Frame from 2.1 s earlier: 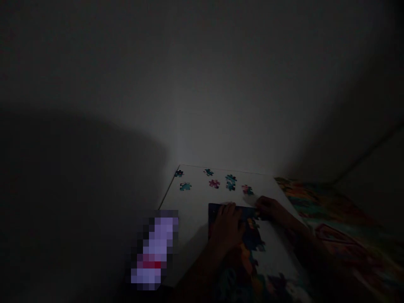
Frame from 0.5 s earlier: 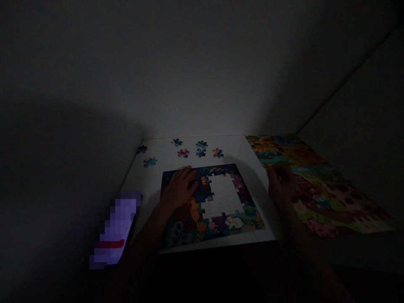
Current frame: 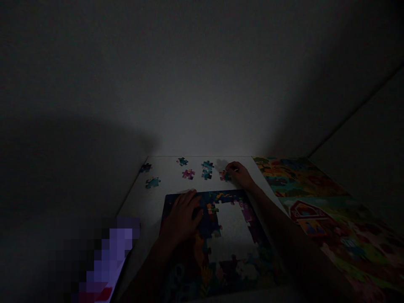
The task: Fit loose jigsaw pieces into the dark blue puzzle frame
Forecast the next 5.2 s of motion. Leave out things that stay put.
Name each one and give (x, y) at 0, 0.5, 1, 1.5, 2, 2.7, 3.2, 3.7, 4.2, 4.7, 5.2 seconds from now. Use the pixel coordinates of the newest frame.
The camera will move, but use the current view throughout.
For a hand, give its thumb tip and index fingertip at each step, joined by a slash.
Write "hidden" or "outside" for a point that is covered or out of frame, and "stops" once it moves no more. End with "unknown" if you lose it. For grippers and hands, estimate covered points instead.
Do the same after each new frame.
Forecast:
light blue jigsaw piece: (207, 166) (207, 166) (207, 165) (209, 164) (210, 162) (215, 164) (215, 182) (211, 207) (212, 216) (215, 221) (216, 218)
left hand: (200, 210)/(202, 198) (197, 209)/(202, 198) (198, 209)/(202, 198) (197, 209)/(202, 198) (198, 209)/(202, 198) (201, 211)/(202, 198) (201, 211)/(202, 199) (202, 210)/(202, 199) (200, 209)/(202, 197) (193, 202)/(196, 196) (144, 223)/(138, 207)
right hand: (227, 168)/(228, 170) (220, 170)/(220, 170) (210, 169)/(211, 164) (213, 169)/(215, 164) (215, 166)/(217, 163) (219, 167)/(222, 162) (220, 182)/(221, 177) (216, 203)/(215, 199) (215, 207)/(210, 207) stops

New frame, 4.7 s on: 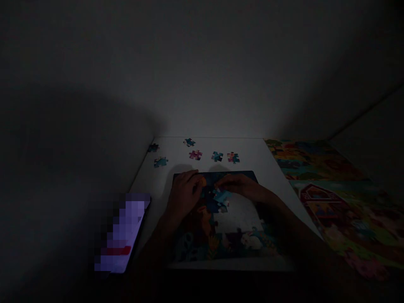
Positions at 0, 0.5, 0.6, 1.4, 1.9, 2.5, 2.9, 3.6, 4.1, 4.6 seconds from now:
left hand: (200, 180)/(203, 176) (153, 197)/(147, 183) (151, 197)/(141, 183) (134, 222)/(127, 210) (134, 233)/(120, 218) (132, 232)/(121, 217) (175, 236)/(178, 219) (183, 232)/(186, 218) stops
right hand: (222, 187)/(216, 186) (223, 187)/(216, 186) (223, 187)/(216, 186) (223, 186)/(217, 185) (223, 186)/(217, 186) (224, 187)/(218, 185) (223, 189)/(221, 186) (222, 187)/(219, 188) (224, 195)/(218, 190) (223, 197)/(218, 190)

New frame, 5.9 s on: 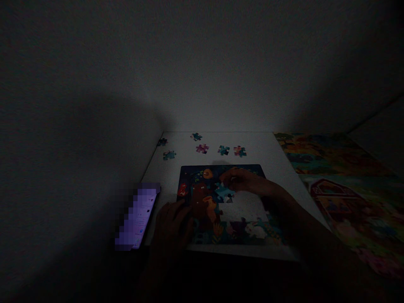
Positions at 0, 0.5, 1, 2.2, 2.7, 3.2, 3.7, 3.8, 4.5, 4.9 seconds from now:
light blue jigsaw piece: (225, 193) (225, 190) (223, 184) (228, 186) stops
left hand: (188, 218)/(191, 208) (187, 216)/(190, 207) (188, 217)/(190, 207) (176, 211)/(175, 202) (175, 219)/(170, 206) (156, 217)/(150, 203) (148, 212)/(137, 204) (147, 212)/(138, 204) unknown
right hand: (230, 189)/(221, 181) (231, 188)/(221, 179) (231, 188)/(220, 174) (228, 184)/(229, 178) stops

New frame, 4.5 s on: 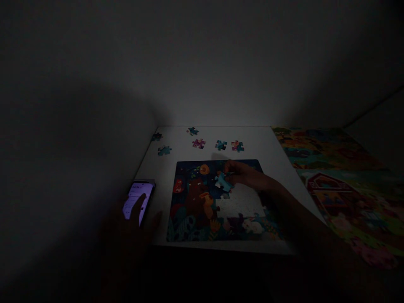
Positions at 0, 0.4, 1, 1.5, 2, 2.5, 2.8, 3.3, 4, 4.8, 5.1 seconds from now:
light blue jigsaw piece: (223, 181) (223, 183) (222, 183) (220, 186) (220, 189) (221, 199) (222, 199) (222, 198) (222, 199) (222, 199) (222, 206)
right hand: (226, 181)/(226, 174) (226, 183)/(227, 176) (226, 186)/(228, 177) (223, 186)/(229, 179) (226, 196)/(217, 178) (225, 196)/(222, 189) (225, 196)/(223, 189) (226, 196)/(224, 188) (226, 195)/(224, 187) (228, 197)/(225, 188) (226, 203)/(223, 194)

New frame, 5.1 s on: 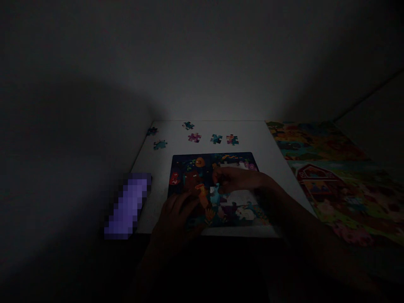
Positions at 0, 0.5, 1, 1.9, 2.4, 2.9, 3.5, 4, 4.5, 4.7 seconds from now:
light blue jigsaw piece: (216, 196) (216, 199) (216, 199) (216, 198) (219, 184) (215, 181) (212, 184) (212, 185) (214, 189) (215, 190)
right hand: (221, 193)/(218, 185) (223, 196)/(218, 189) (224, 196)/(217, 190) (225, 195)/(213, 192) (225, 182)/(223, 176) (222, 181)/(221, 176) (219, 184)/(211, 174) (215, 184)/(219, 183) (215, 187)/(223, 186) (215, 187)/(220, 188)

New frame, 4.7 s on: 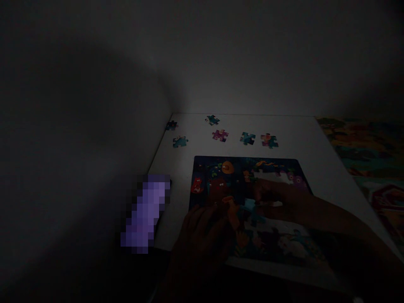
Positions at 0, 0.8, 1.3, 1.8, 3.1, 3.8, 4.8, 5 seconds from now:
light blue jigsaw piece: (252, 210) (250, 211) (249, 212) (250, 214) (246, 213) (252, 211) (258, 178) (259, 175)
left hand: (225, 235)/(228, 219) (224, 235)/(227, 219) (225, 233)/(227, 218) (224, 233)/(227, 219) (221, 231)/(226, 218) (219, 230)/(226, 217) (220, 230)/(229, 217) (216, 229)/(224, 217)
right hand: (254, 208)/(258, 207) (254, 212)/(242, 205) (255, 212)/(241, 204) (259, 214)/(246, 210) (256, 217)/(238, 210) (258, 214)/(248, 208) (266, 179)/(260, 168) (264, 176)/(261, 165)

